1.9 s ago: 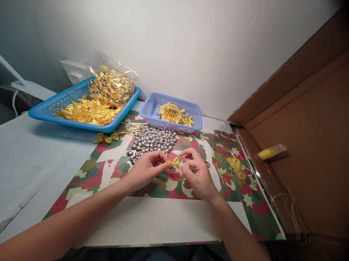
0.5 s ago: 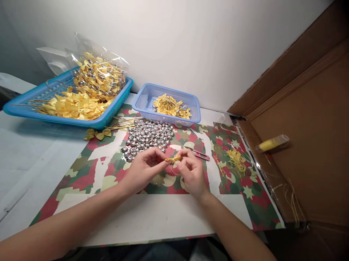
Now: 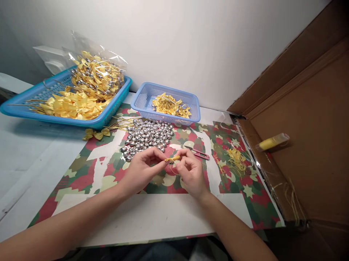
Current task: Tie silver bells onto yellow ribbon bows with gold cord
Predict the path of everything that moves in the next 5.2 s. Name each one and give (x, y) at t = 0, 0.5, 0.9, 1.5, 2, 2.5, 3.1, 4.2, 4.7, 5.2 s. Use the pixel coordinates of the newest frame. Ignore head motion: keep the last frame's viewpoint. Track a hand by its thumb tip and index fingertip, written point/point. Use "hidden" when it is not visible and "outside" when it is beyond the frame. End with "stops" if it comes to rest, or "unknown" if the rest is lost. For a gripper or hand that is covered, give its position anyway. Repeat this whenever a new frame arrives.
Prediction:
yellow ribbon bow with silver bell: (172, 159) (172, 159) (171, 161) (171, 160) (171, 161) (173, 164) (170, 155) (173, 162) (151, 142) (159, 147)
left hand: (169, 161)/(166, 163) (167, 162)/(164, 164) (167, 166)/(165, 169) (163, 163)/(164, 166) (161, 163)/(166, 164) (166, 166)/(167, 172) (162, 158)/(164, 165) (163, 161)/(167, 167) (144, 148)/(144, 149) (149, 152)/(151, 153)
right hand: (176, 164)/(180, 175) (175, 164)/(180, 175) (173, 163)/(178, 175) (170, 170)/(177, 168) (170, 169)/(177, 163) (172, 165)/(176, 168) (240, 145)/(236, 149) (195, 153)/(197, 155) (199, 156)/(202, 154) (202, 153)/(193, 156)

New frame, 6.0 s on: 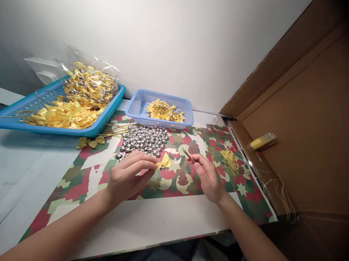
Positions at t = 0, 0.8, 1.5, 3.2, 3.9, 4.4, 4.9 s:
yellow ribbon bow with silver bell: (164, 163) (166, 167) (167, 167) hidden (51, 119) (69, 124) (75, 127)
pink thread snips: (190, 157) (178, 168) (178, 168) (179, 171) (184, 161) (211, 162) (194, 145)
right hand: (193, 163)/(185, 164) (182, 169)/(187, 176) (184, 168)/(188, 177) (166, 169)/(167, 194) (180, 149)/(173, 154) (210, 150)/(200, 152) (185, 137)/(178, 147)

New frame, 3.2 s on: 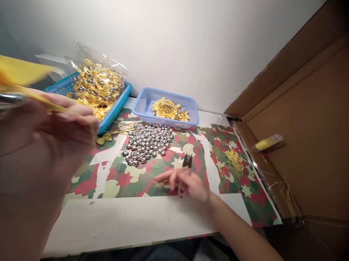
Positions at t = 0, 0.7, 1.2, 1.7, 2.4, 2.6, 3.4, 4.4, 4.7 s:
yellow ribbon bow with silver bell: hidden (65, 115) (81, 121) (86, 124) (94, 125) (96, 127) (143, 142) (168, 149) (165, 149)
pink thread snips: (185, 170) (189, 160) (216, 162) (199, 145) (196, 151) (217, 159) hidden (205, 154) (205, 154)
right hand: (173, 168)/(173, 193) (185, 148)/(179, 152) (215, 150)/(205, 152) (191, 137)/(183, 146) (197, 138)/(189, 143) (218, 145)/(206, 147) (185, 155)/(186, 149) (174, 154)/(174, 147) (179, 156)/(182, 169)

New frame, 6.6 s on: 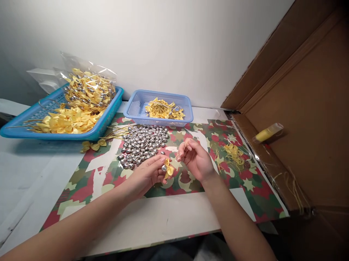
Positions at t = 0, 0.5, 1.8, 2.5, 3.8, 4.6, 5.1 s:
yellow ribbon bow with silver bell: (167, 169) (169, 172) hidden (174, 180) stops
piece of gold cord: hidden hidden hidden (128, 125) (123, 131) (159, 150) (169, 152)
left hand: (171, 159)/(170, 162) (173, 172)/(170, 168) (175, 186)/(175, 188) (113, 126)/(117, 134) (133, 145)/(127, 160) (153, 152)/(150, 156) (165, 156)/(163, 162)
right hand: (188, 139)/(191, 151) (187, 139)/(193, 150) (172, 136)/(173, 136) (180, 146)/(178, 147) (166, 154)/(166, 145) (183, 158)/(184, 166) (179, 152)/(172, 153)

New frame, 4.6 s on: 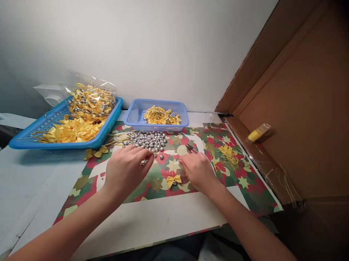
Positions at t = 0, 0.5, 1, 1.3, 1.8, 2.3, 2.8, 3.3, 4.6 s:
piece of gold cord: (158, 154) (168, 155) (166, 160) (166, 164) (164, 169) (164, 173) (162, 171) (164, 172) (165, 172)
left hand: (153, 155)/(150, 160) (164, 159)/(162, 164) (164, 160)/(161, 163) (165, 161)/(160, 163) (166, 165)/(162, 166) (164, 167)/(166, 160) (163, 166)/(164, 165) (162, 166)/(163, 164) (161, 166)/(163, 169)
right hand: (181, 160)/(182, 167) (177, 155)/(171, 155) (168, 158)/(168, 156) (168, 160)/(170, 159) (166, 164)/(170, 165) (167, 164)/(171, 165) (167, 165)/(170, 167) (165, 167)/(166, 166) (168, 168)/(161, 170)

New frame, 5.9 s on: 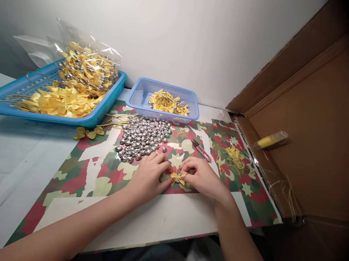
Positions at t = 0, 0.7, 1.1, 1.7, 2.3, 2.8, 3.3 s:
yellow ribbon bow with silver bell: (177, 178) (176, 169) (175, 166) (175, 163) (174, 164) (173, 161) (171, 169)
piece of gold cord: (182, 175) (180, 173) (178, 173) (180, 172) (177, 170) (172, 168) (169, 174)
left hand: (172, 176)/(170, 175) (173, 170)/(168, 176) (173, 167)/(170, 174) (172, 166)/(173, 167) (177, 168)/(174, 168) (173, 165)/(169, 171) (171, 173)/(168, 180)
right hand: (184, 175)/(184, 181) (184, 168)/(183, 176) (180, 167)/(179, 175) (179, 165)/(178, 173) (177, 165)/(177, 172) (175, 165)/(181, 179) (175, 166)/(175, 175)

